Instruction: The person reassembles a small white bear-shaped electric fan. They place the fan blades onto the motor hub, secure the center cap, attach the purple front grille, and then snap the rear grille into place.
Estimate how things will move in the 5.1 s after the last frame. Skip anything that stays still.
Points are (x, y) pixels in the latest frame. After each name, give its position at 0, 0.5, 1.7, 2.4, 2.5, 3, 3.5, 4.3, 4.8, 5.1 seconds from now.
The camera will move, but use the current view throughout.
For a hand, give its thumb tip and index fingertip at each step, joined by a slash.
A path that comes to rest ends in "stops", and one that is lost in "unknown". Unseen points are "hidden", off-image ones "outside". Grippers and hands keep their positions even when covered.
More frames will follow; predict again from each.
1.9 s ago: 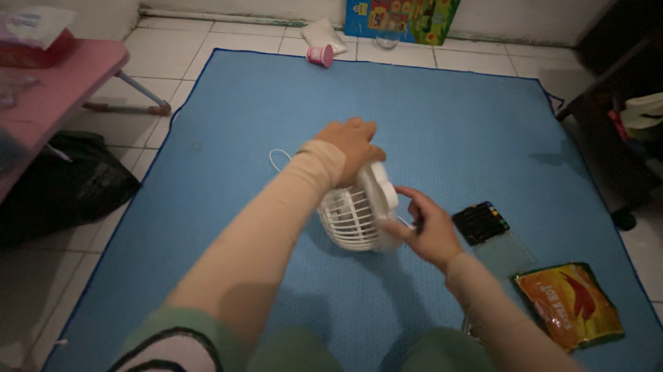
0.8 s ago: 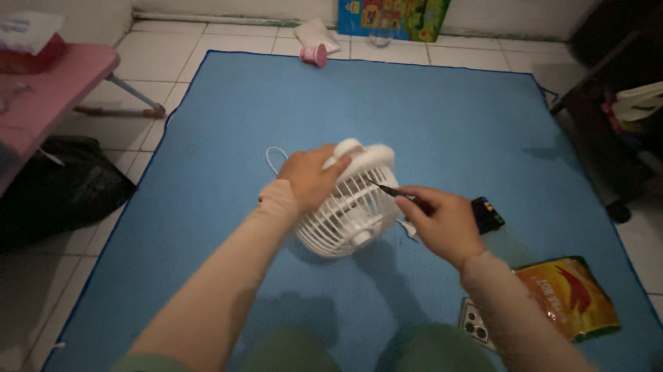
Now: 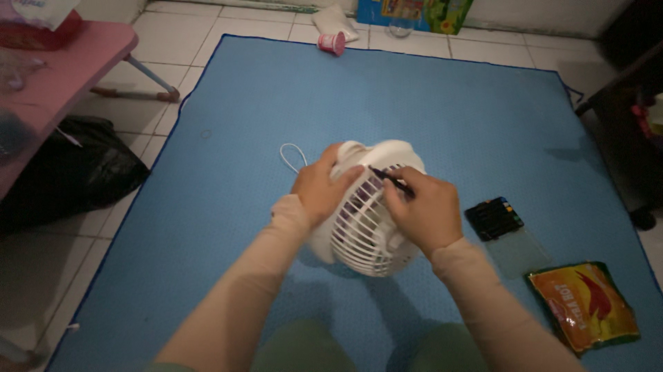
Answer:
white bear-shaped electric fan: (368, 209) (377, 214) (385, 209) (383, 208) (384, 207) (397, 213) (397, 215) (386, 227) (348, 219) (352, 219)
small black screwdriver: (394, 181) (393, 176) (399, 167) (391, 162) (393, 161) (407, 165) (428, 162) (465, 156) (416, 173) (418, 157)
left hand: (357, 167)/(353, 155) (373, 184)/(358, 154) (384, 179)/(365, 148) (377, 177)/(362, 146) (379, 175)/(364, 145) (392, 178)/(376, 147) (403, 181)/(393, 147) (391, 160)/(400, 150) (324, 189)/(346, 177) (336, 193)/(362, 160)
right hand: (387, 183)/(389, 175) (402, 169)/(403, 189) (407, 174)/(410, 175) (392, 162)/(399, 169) (392, 165)/(401, 168) (412, 168)/(411, 166) (415, 171)/(420, 167) (447, 162)/(450, 155) (387, 185)/(404, 153) (392, 170)/(405, 134)

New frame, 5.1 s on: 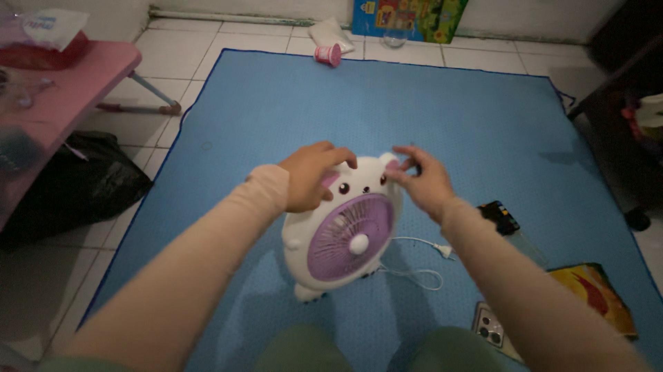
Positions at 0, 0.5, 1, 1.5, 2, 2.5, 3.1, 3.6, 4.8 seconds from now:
white bear-shaped electric fan: (342, 225) (341, 219) (346, 183) (361, 177) (389, 190) (398, 186) (381, 186) (364, 180) (371, 187)
small black screwdriver: (405, 165) (398, 113) (383, 135) (407, 143) (430, 150) (452, 157) hidden hidden (413, 239)
left hand: (326, 200)/(350, 169) (319, 190)/(348, 164) (319, 177)/(346, 145) (374, 189)/(379, 157) (349, 178)/(349, 158) (371, 169)/(365, 161) (344, 169)/(350, 157) (365, 169)/(365, 140) (348, 160)/(372, 133)
right hand: (380, 178)/(393, 143) (382, 161)/(386, 143) (381, 170)/(379, 146) (388, 156)/(402, 133) (434, 174)/(433, 140) (443, 172)/(442, 133) (417, 166)/(410, 145) (372, 157)/(368, 125) (409, 152)/(422, 118)

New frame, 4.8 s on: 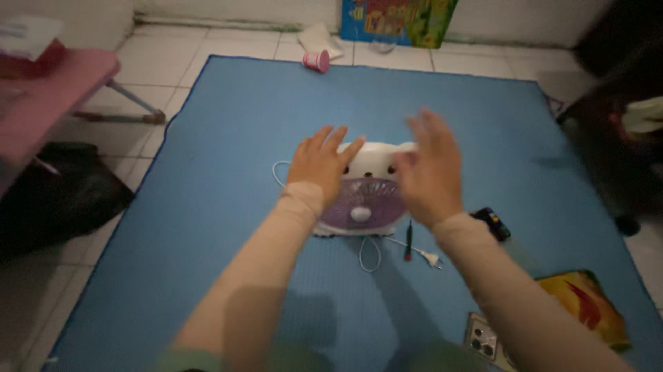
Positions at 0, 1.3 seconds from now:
left hand: (338, 165)/(361, 137) (368, 194)/(350, 142)
right hand: (399, 156)/(411, 122) (378, 198)/(393, 142)

